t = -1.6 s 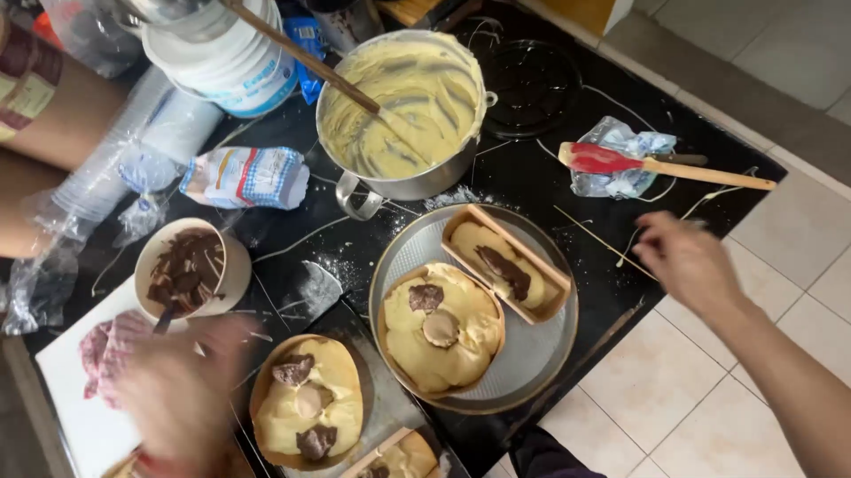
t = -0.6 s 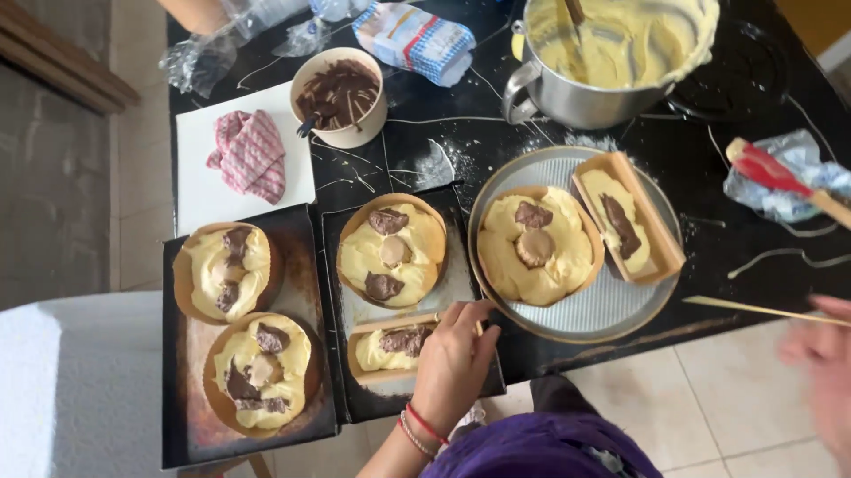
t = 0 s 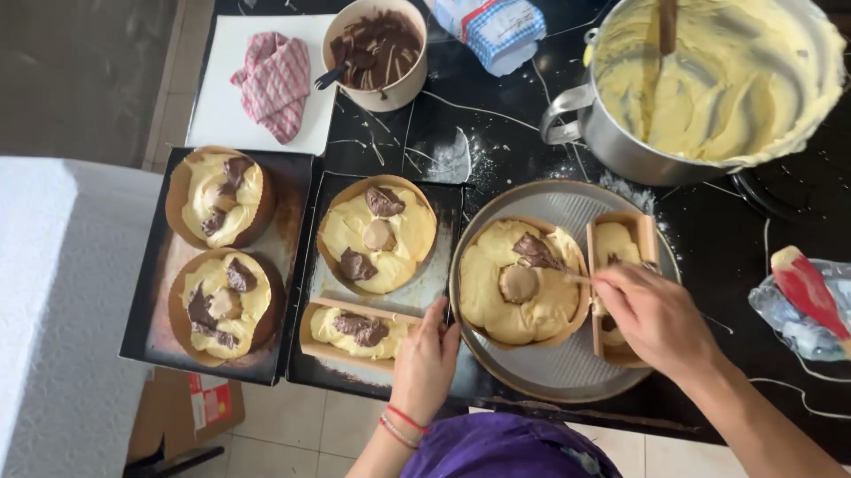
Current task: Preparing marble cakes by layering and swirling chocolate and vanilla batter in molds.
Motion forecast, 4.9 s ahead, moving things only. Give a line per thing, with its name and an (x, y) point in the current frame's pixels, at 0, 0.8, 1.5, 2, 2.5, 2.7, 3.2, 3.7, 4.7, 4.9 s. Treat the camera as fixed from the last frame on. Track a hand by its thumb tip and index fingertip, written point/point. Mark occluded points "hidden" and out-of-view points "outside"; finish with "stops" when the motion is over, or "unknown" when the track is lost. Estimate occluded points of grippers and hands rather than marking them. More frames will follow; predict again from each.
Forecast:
thin wooden skewer: (593, 280) (589, 313) (574, 294) (563, 281) (524, 300) (508, 250) (518, 240) (513, 266) (582, 260) (599, 242)
left hand: (457, 327)/(445, 301) (406, 354)/(402, 325) (397, 365)/(396, 335) (391, 370)/(390, 341) (375, 365)/(375, 334) (372, 367)/(371, 336) (371, 365)/(367, 334) (446, 301)/(446, 277) (486, 308)/(459, 260) (478, 320)/(453, 272)
right hand: (592, 284)/(590, 274) (582, 305)/(580, 302) (587, 275)/(581, 275) (574, 295)/(576, 291) (518, 314)/(520, 318) (503, 260)/(502, 268) (515, 256)/(512, 260) (512, 261)/(507, 266) (578, 251)/(579, 259) (598, 247)/(593, 261)

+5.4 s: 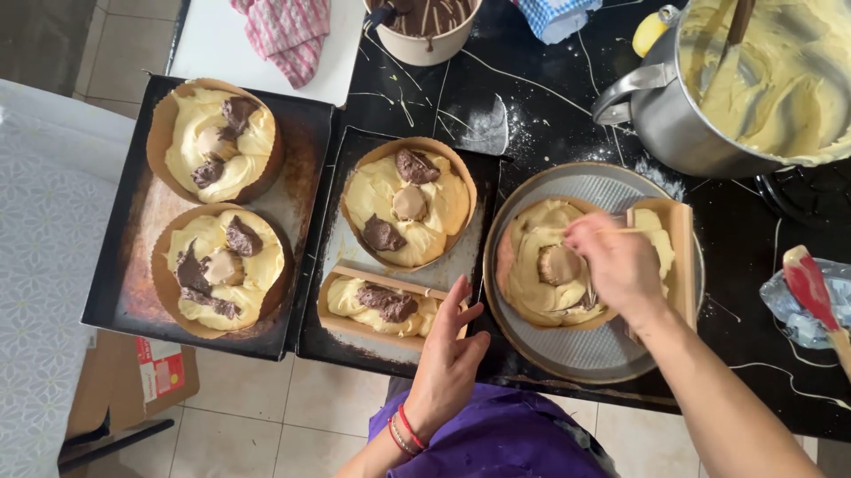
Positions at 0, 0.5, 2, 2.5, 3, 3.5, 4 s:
thin wooden skewer: (592, 231) (604, 219) (669, 272) (638, 279) (593, 277) (605, 207) (628, 187)
left hand: (482, 338)/(461, 280) (508, 336)/(493, 277) (496, 346)/(492, 284) (502, 342)/(496, 280) (505, 343)/(494, 277) (508, 339)/(499, 271) (511, 340)/(499, 270)
right hand: (591, 235)/(575, 246) (594, 216)/(582, 223) (649, 279)/(633, 290) (639, 264)/(627, 274) (601, 260)/(593, 271) (583, 225)/(575, 244) (603, 189)/(589, 206)

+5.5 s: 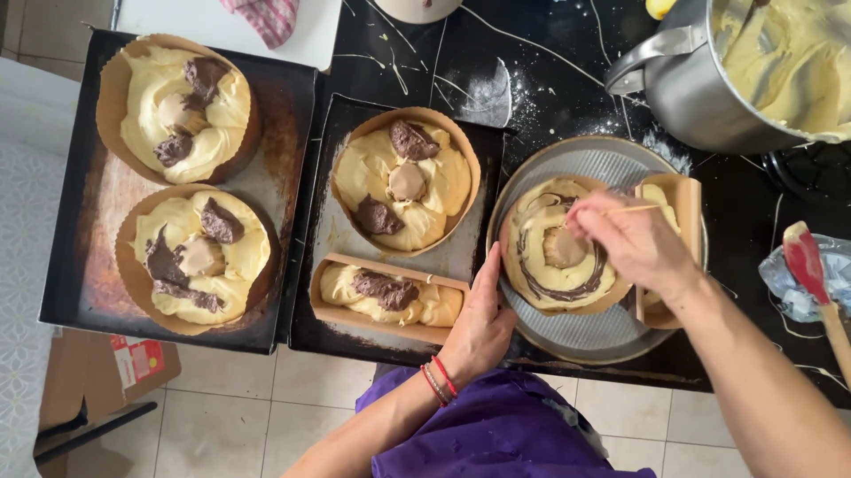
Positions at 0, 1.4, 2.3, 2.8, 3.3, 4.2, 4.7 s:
thin wooden skewer: (605, 212) (663, 228) (564, 238) (578, 279) (603, 292) (646, 238) (658, 239)
left hand: (504, 312)/(495, 242) (503, 321)/(495, 252) (498, 318)/(487, 248) (496, 314)/(486, 249) (497, 319)/(489, 250) (501, 327)/(484, 254) (519, 337)/(497, 268)
right hand: (585, 212)/(571, 220) (650, 220)/(641, 230) (553, 239)/(552, 252) (579, 276)/(577, 291) (595, 283)/(586, 289) (637, 241)/(629, 248) (631, 251)/(622, 262)

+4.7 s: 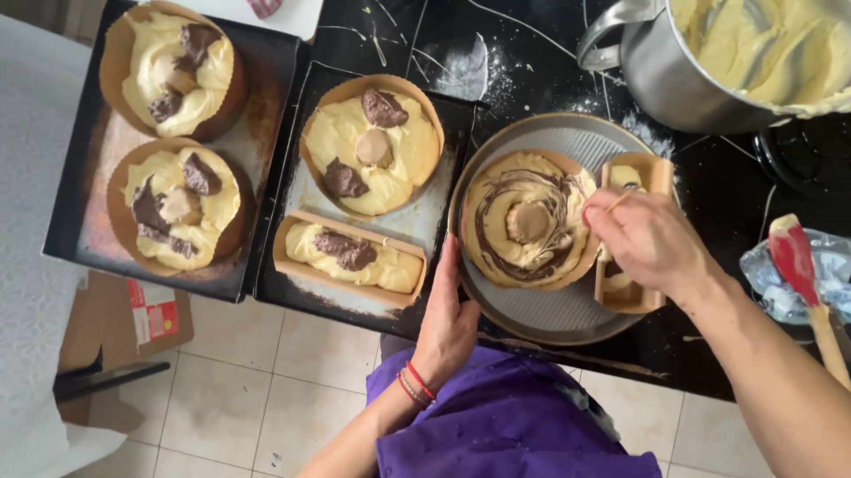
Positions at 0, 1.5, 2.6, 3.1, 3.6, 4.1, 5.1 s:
thin wooden skewer: (605, 212) (583, 171) (615, 204) (520, 174) (523, 214) (537, 243) (593, 225)
left hand: (469, 302)/(450, 233) (444, 311)/(445, 236) (451, 315)/(445, 245) (460, 304)/(443, 235) stops
right hand: (576, 222)/(572, 235) (560, 168)/(566, 174) (593, 227)/(590, 237) (513, 184)/(531, 203) (521, 217)/(519, 222) (534, 241)/(533, 251) (580, 219)/(585, 229)

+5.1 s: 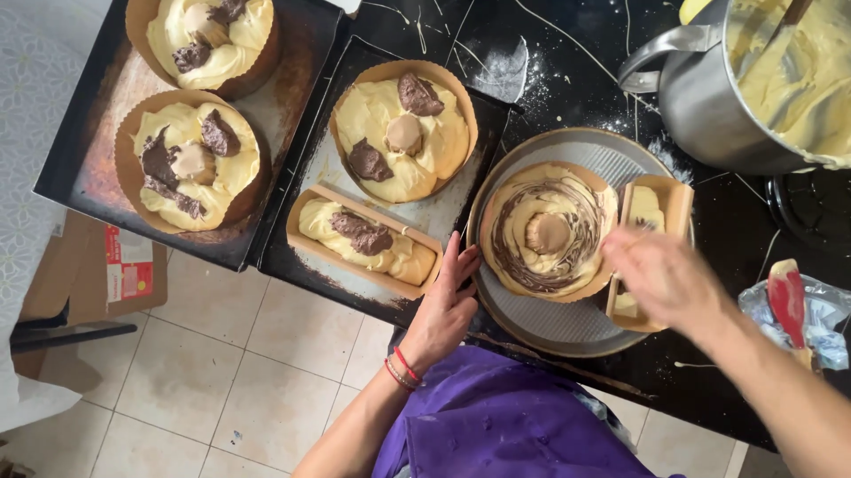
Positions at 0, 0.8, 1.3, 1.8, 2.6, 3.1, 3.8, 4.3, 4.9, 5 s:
thin wooden skewer: (617, 243) (578, 265) (582, 223) (641, 221) (658, 185) (646, 220) (724, 314) (716, 355) (711, 287) (702, 289)
left hand: (465, 304)/(454, 232) (464, 304)/(453, 231) (466, 304)/(455, 230) (466, 306)/(457, 230) (466, 302)/(456, 229) (481, 271)/(463, 220) (596, 393)/(588, 358) (599, 356)/(599, 359) (619, 363)/(620, 365) (634, 363)/(635, 370)
right hand: (606, 235)/(607, 246) (567, 262)/(567, 267) (577, 217)/(569, 214) (627, 209)/(624, 208) (652, 174)/(643, 188) (630, 228)/(623, 238) (727, 303)/(706, 311) (706, 346)/(697, 341) (711, 293)/(706, 294) (692, 305)/(694, 306)

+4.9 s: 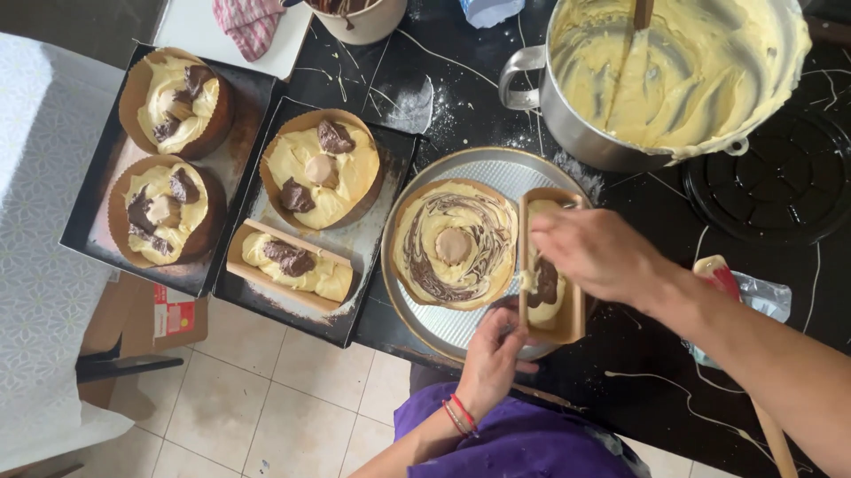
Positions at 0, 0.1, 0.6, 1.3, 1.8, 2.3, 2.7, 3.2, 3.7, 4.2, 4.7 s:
thin wooden skewer: (547, 236) (533, 238) (555, 253) (575, 235) (579, 236) (584, 236) (571, 260) (557, 338) (571, 322) (576, 289) (564, 275)
right hand: (543, 242)/(548, 244) (523, 252)/(533, 255) (552, 261)/(559, 268) (566, 262)/(566, 257) (572, 268)/(572, 267) (575, 249)/(580, 254) (562, 270)/(569, 272) (558, 333)/(554, 329) (563, 323)/(558, 317) (569, 309)/(566, 303) (567, 291)/(555, 282)

